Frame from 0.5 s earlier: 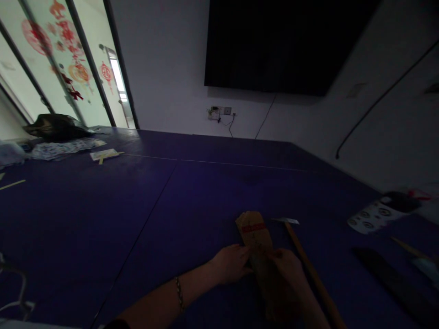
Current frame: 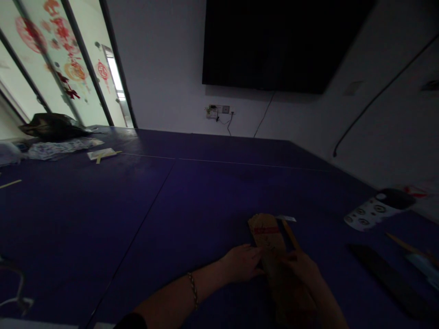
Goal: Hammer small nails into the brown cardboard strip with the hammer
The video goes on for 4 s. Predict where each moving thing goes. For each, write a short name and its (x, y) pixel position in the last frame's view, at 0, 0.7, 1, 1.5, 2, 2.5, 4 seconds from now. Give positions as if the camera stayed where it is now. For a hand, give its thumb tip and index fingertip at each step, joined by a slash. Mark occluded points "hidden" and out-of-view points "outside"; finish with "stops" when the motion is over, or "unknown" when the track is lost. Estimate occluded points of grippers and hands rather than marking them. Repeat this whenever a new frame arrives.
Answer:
brown cardboard strip: (281, 265) (263, 249) stops
left hand: (267, 276)/(266, 255) (227, 267)/(232, 243) (189, 260)/(198, 239) (189, 262)/(196, 248) (188, 263)/(197, 252) stops
right hand: (284, 259)/(282, 262) (299, 249)/(298, 254) (190, 266)/(189, 260) (177, 270)/(175, 259) (177, 267)/(174, 266) (175, 264)/(173, 270) (180, 264)/(175, 259)

